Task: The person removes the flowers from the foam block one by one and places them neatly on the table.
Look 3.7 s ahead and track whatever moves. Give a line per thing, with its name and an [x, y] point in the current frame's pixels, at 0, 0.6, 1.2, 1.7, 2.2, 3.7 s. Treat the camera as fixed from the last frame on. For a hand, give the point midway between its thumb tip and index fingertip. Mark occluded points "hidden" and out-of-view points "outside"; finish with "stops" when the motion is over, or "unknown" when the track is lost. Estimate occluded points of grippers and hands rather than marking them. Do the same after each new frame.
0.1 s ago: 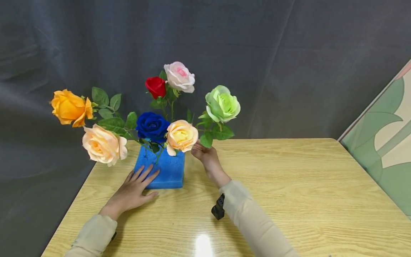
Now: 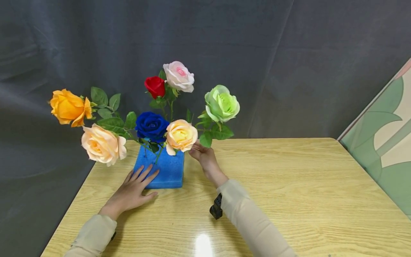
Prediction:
pale green rose: [220, 108] [220, 107] [237, 114] [240, 113] [249, 101] [317, 82]
right hand: [196, 147] [186, 148] [191, 141] [192, 139] [196, 135] [287, 139]

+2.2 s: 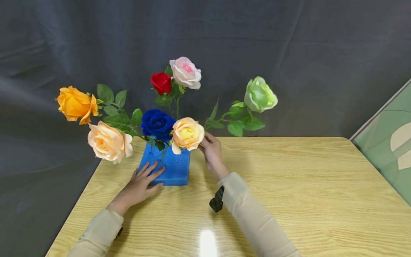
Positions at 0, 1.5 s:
pale green rose: [258, 99] [331, 78]
right hand: [202, 133] [297, 138]

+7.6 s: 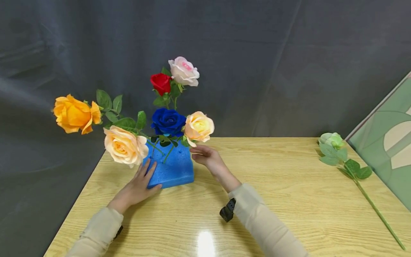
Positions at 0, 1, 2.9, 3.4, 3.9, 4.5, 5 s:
small peach rose: [198, 128] [198, 128] [198, 128] [198, 128] [198, 128] [222, 103] [228, 106]
blue foam block: [170, 163] [176, 165] [178, 169] [178, 168] [179, 168] stops
left hand: [163, 173] [170, 176] [162, 169] [164, 171] [166, 175] [168, 174] [171, 176]
right hand: [198, 152] [188, 153] unknown

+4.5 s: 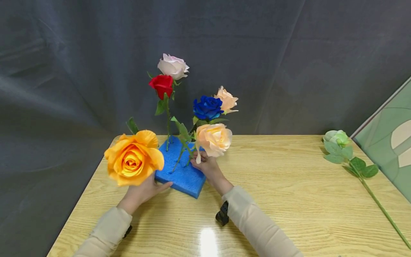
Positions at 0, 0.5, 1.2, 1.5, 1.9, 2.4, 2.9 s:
small peach rose: [225, 101] [231, 104] [246, 112] [255, 110] [253, 108] [255, 101] [259, 102]
right hand: [196, 158] [198, 156] [204, 155] [209, 151] [216, 151] [231, 152] [264, 158]

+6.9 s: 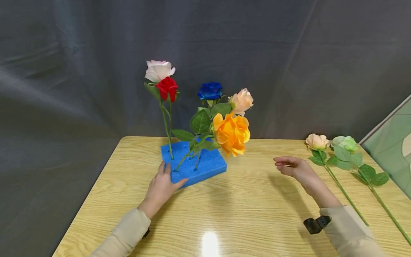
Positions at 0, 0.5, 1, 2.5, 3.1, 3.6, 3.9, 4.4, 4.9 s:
orange rose: [231, 133] [231, 133] [231, 133] [228, 135] [241, 138] [247, 133] [242, 134] [253, 139] [259, 148]
right hand: [279, 164] [241, 167] [212, 164] [186, 161] [189, 159] [192, 156] [190, 158] [194, 158] [197, 162]

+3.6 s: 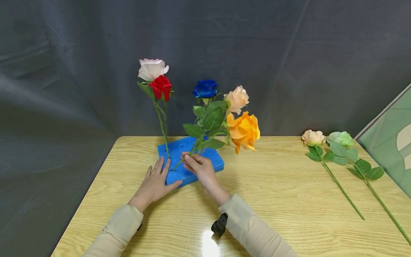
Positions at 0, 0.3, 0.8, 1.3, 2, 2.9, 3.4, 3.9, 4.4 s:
orange rose: [243, 131] [238, 132] [249, 137] [255, 145] [260, 147] [320, 121] [337, 121] [333, 116] [308, 107]
right hand: [188, 156] [186, 157] [191, 157] [194, 161] [195, 161] [249, 132] [265, 138] [283, 150] [287, 156]

